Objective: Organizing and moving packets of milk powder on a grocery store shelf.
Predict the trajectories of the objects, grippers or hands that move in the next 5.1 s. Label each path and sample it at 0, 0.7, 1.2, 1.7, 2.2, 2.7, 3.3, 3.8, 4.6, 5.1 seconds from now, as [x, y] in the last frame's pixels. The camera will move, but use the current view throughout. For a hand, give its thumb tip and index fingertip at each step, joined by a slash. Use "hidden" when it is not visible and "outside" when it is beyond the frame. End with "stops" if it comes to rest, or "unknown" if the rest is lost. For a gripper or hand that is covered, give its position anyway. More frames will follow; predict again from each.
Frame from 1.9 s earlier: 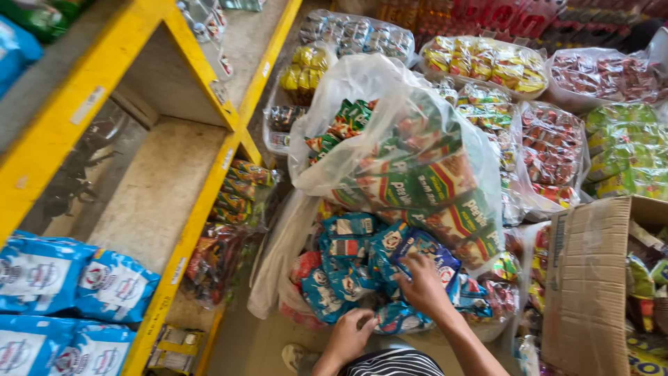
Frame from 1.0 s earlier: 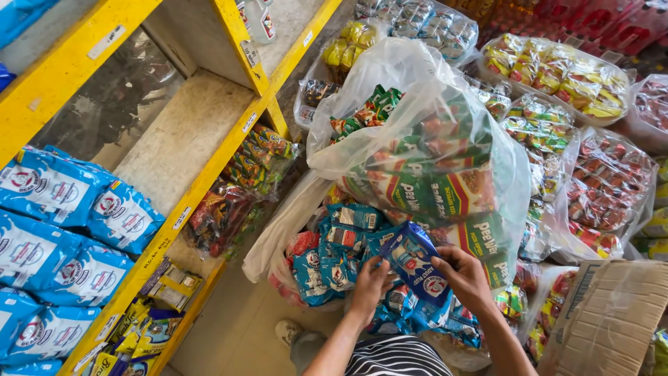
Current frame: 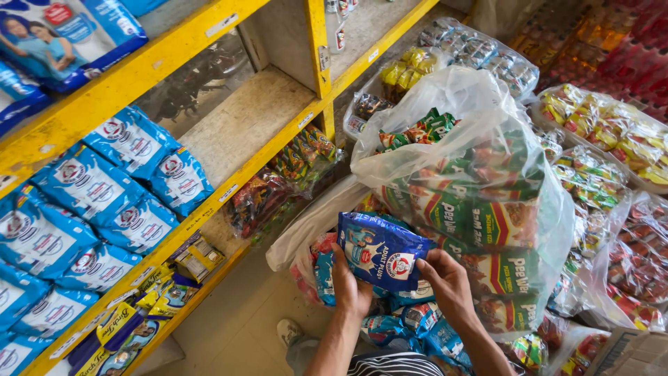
dark blue Adult Plus milk packet: [382, 252] [362, 267] [312, 256] [182, 231] outside outside outside stops
light blue Bear Brand milk packet: [386, 329] [386, 329] [386, 329] [386, 329] [386, 329] [386, 329] [386, 329] [386, 329] [386, 329] [402, 329]
left hand: [334, 247]/[353, 238] [368, 284]/[353, 256] [303, 274]/[297, 256] [146, 301]/[128, 257] outside outside outside [117, 240]/[113, 249] [378, 340]/[370, 309] [392, 326]/[389, 319]
right hand: [421, 263]/[419, 263] [368, 246]/[364, 231] [330, 248]/[323, 238] [207, 254]/[215, 233] outside outside outside [234, 233]/[231, 225] [485, 328]/[484, 323] [419, 343]/[425, 323]

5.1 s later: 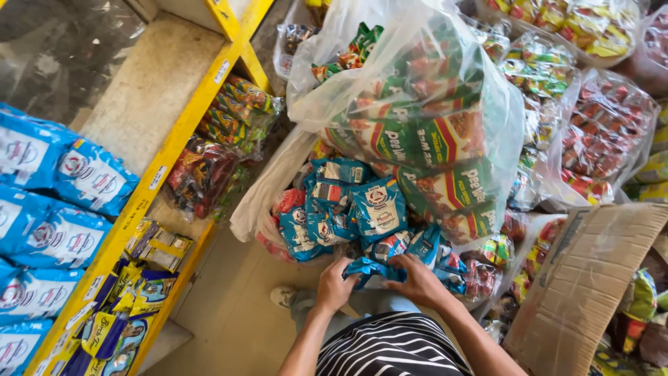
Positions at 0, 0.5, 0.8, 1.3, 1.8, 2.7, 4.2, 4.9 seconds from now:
light blue Bear Brand milk packet: [373, 272] [372, 256] [349, 237] [363, 271] [350, 259] [265, 230] outside outside
left hand: [359, 273]/[356, 267] [341, 239]/[331, 236] [380, 264]/[334, 230] [359, 280]/[356, 250] [351, 287]/[337, 252] unknown
right hand: [388, 282]/[391, 261] [390, 235]/[381, 239] [347, 243]/[353, 228] [334, 247]/[334, 236] [332, 223]/[342, 219] [299, 265]/[285, 215] outside outside

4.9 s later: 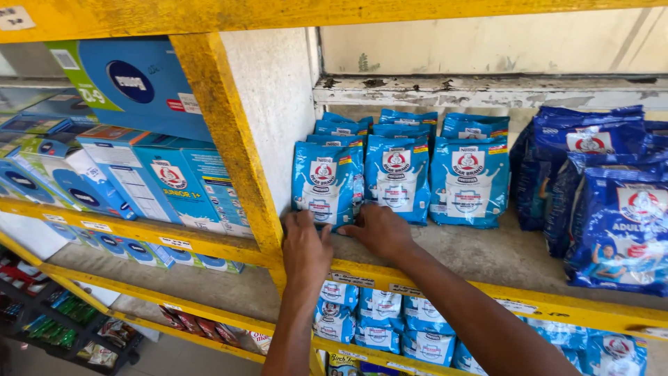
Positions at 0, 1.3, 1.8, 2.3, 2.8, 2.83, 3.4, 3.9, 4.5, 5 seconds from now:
left hand: [331, 227]/[312, 218] outside outside outside unknown
right hand: [341, 233]/[363, 228] outside outside outside unknown

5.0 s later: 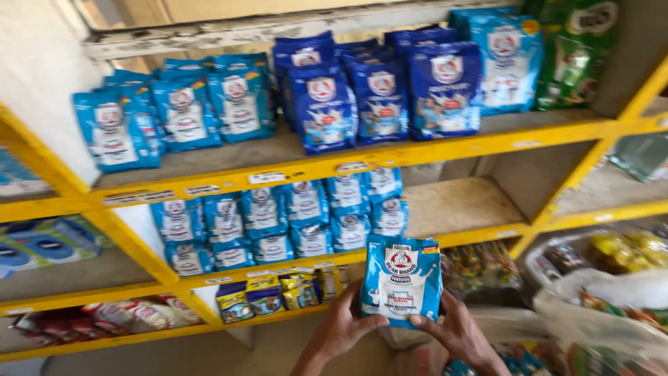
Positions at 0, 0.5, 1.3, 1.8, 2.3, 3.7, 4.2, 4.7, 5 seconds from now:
light blue Bear Brand milk packet: [401, 280] [230, 156] [188, 124] [193, 131] stops
light blue Bear Brand milk packet: outside outside outside outside outside outside outside outside [542, 374]
left hand: [386, 319]/[379, 281] [200, 202]/[189, 180] [155, 154]/[148, 158] [181, 210]/[178, 208] outside/[352, 368] outside/[568, 374] outside [543, 354]/outside [510, 336]/[529, 349]
right hand: [412, 317]/[416, 285] [234, 191]/[248, 171] [195, 148]/[218, 152] [221, 177]/[219, 171] [408, 333]/[410, 326] outside outside outside/[570, 372] [589, 374]/[568, 358]

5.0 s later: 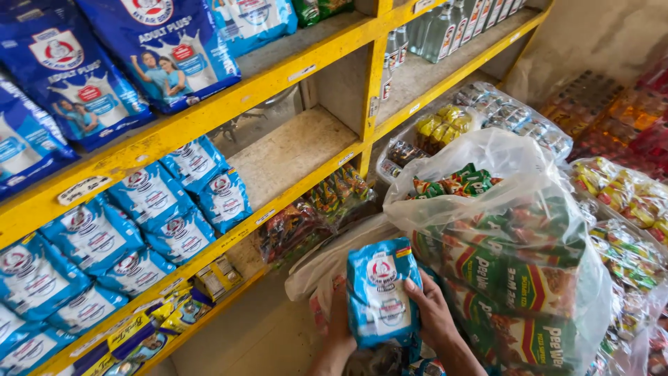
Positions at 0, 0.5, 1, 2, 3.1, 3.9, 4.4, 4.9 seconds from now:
light blue Bear Brand milk packet: [383, 292] [363, 281] [315, 270] outside outside outside hidden hidden
left hand: [348, 279]/[369, 278] [348, 275]/[352, 279] [292, 285]/[289, 260] outside outside unknown
right hand: [407, 281]/[395, 271] [392, 271]/[386, 259] [336, 291]/[334, 270] outside outside [156, 265]/[159, 262] [348, 323]/[348, 327] [423, 307]/[431, 309]

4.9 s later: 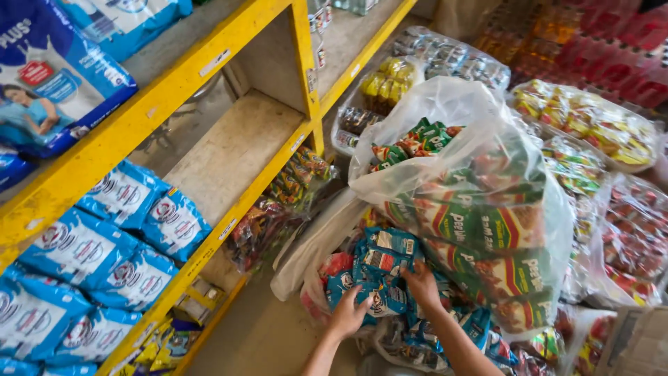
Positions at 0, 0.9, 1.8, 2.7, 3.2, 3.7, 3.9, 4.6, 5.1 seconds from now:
light blue Bear Brand milk packet: [380, 297] [380, 282] [374, 283] [389, 281] [373, 273] [371, 303] [373, 304] [345, 321] [321, 338]
left hand: [370, 303]/[359, 289] [354, 260]/[371, 254] [354, 268]/[356, 267] [386, 281]/[374, 266] [354, 267]/[348, 261] [358, 251]/[349, 249] [339, 250]/[334, 253] [301, 269]/[295, 272] [275, 282]/[274, 280]
right hand: [402, 268]/[411, 267] [399, 319]/[391, 296] [391, 252]/[386, 247] [411, 219]/[399, 219] [411, 280]/[396, 225] [393, 303]/[378, 260] [397, 297]/[380, 266] [378, 277]/[365, 264] [369, 287]/[364, 267]

